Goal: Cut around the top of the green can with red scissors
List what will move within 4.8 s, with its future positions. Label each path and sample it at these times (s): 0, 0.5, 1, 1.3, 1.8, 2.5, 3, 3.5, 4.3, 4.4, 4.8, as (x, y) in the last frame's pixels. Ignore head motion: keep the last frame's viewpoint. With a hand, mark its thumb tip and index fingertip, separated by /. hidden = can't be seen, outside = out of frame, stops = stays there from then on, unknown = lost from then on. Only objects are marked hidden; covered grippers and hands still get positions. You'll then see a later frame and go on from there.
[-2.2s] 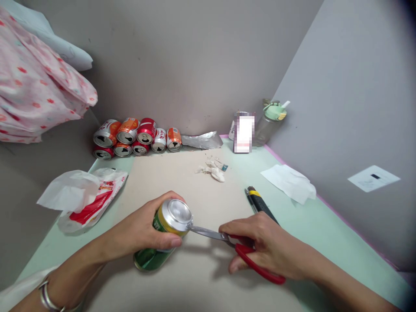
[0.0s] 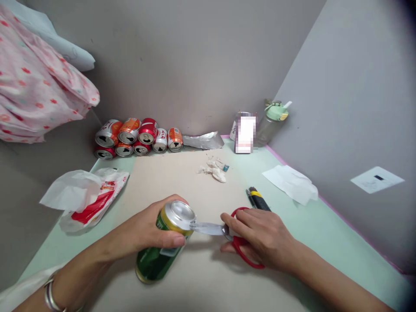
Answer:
green beer can: (165, 240) (170, 223) (171, 223) (171, 224) (166, 239) (168, 230) (166, 242) (167, 237) (167, 237) (166, 242) (166, 243)
red-handled scissors: (233, 233) (233, 236) (233, 238) (234, 241) (234, 248) (235, 243) (239, 251) (238, 244) (237, 243) (239, 247) (240, 250)
left hand: (190, 239)/(187, 218) (189, 232)/(184, 205) (187, 235)/(185, 207) (187, 235)/(185, 207) (186, 253)/(188, 222) (187, 240)/(188, 211) (187, 254)/(190, 222) (191, 244)/(188, 218) (191, 238)/(188, 216) (192, 244)/(190, 220) (190, 247)/(189, 222)
right hand: (223, 244)/(222, 220) (221, 258)/(221, 231) (223, 266)/(221, 236) (223, 270)/(223, 243) (224, 271)/(227, 248) (223, 273)/(223, 242) (227, 282)/(239, 263) (228, 278)/(240, 254) (226, 272)/(237, 252) (227, 280)/(245, 257) (225, 276)/(241, 261)

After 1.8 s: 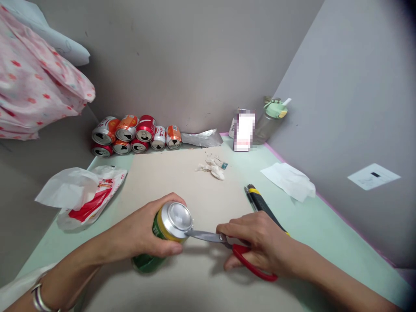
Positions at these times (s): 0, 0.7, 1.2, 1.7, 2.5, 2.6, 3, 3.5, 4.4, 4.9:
green beer can: (163, 236) (166, 227) (164, 239) (165, 233) (164, 233) (164, 238) (164, 240) (164, 243) (165, 240) (171, 212)
left hand: (183, 249)/(186, 218) (185, 236)/(186, 208) (184, 250)/(188, 219) (189, 240)/(186, 214) (189, 234)/(186, 213) (189, 240)/(188, 217) (188, 243)/(187, 218) (188, 245)/(188, 219) (188, 245)/(189, 219) (184, 219)/(177, 197)
right hand: (222, 267)/(224, 244) (220, 269)/(221, 238) (224, 277)/(236, 258) (225, 273)/(237, 250) (223, 268)/(235, 248) (224, 275)/(242, 253) (223, 271)/(238, 257) (224, 277)/(237, 255) (223, 278)/(244, 257) (217, 250)/(223, 238)

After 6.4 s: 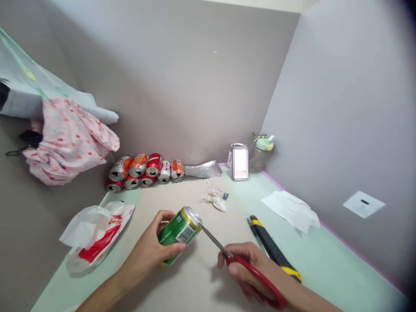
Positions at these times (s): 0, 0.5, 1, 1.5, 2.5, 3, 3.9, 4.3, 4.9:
green beer can: (178, 234) (171, 230) (173, 230) (167, 224) (173, 223) (173, 224) (178, 222) (173, 220) (174, 216)
red-handled scissors: (237, 262) (229, 256) (235, 252) (227, 240) (232, 261) (233, 259) (238, 258) (240, 259) (240, 261)
left hand: (184, 242)/(176, 219) (164, 214)/(173, 215) (167, 218)/(173, 214) (157, 206)/(165, 211) (168, 218)/(160, 210) (172, 225)/(156, 210) (166, 212)/(168, 217) (165, 224)/(156, 208) (160, 209)/(163, 207)
right hand: (221, 269)/(222, 274) (219, 272)/(224, 265) (222, 259)/(218, 251) (227, 253)/(220, 226) (247, 276)/(216, 269) (243, 268)/(215, 270) (231, 258)/(219, 268) (226, 258)/(226, 278) (238, 264)/(220, 270)

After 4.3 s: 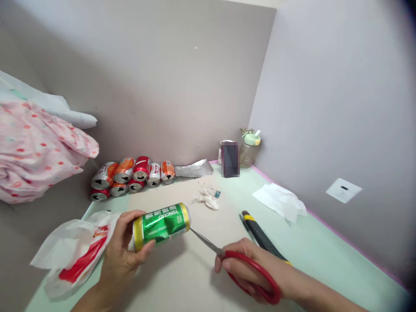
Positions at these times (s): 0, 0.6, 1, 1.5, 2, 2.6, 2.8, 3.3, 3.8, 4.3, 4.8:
green beer can: (161, 226) (163, 221) (157, 217) (154, 215) (155, 215) stops
red-handled scissors: (230, 259) (229, 262) (228, 259) (214, 259) stops
left hand: (153, 232)/(142, 215) (147, 216)/(152, 213) (142, 214)/(146, 213) (140, 215)/(142, 219) (141, 215)/(143, 220) (138, 213)/(144, 219) (140, 214)/(144, 218) (140, 213)/(144, 217) (140, 214)/(145, 218) (139, 211)/(146, 213) (141, 213)/(144, 219)
right hand: (217, 260)/(218, 279) (227, 266)/(212, 272) (216, 268)/(213, 256) (218, 257)/(217, 253) (225, 166)/(225, 159) (233, 182)/(232, 176) (234, 189)/(231, 183) (232, 182)/(231, 176) (234, 177)/(233, 172) (225, 166)/(225, 160) (231, 184)/(230, 178)

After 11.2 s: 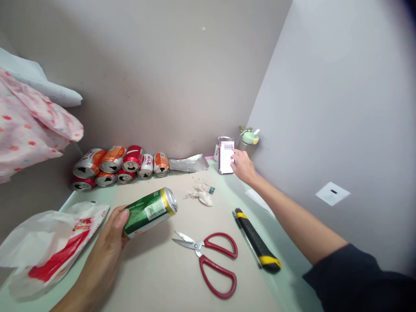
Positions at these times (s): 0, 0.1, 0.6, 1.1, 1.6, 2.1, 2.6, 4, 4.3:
left hand: (134, 206)/(139, 208) (131, 205)/(138, 209) (132, 206)/(131, 209) (132, 206)/(134, 212) (131, 206)/(130, 210) (130, 205)/(133, 210) (131, 205)/(138, 206) (131, 204)/(136, 212) (131, 206)/(139, 210)

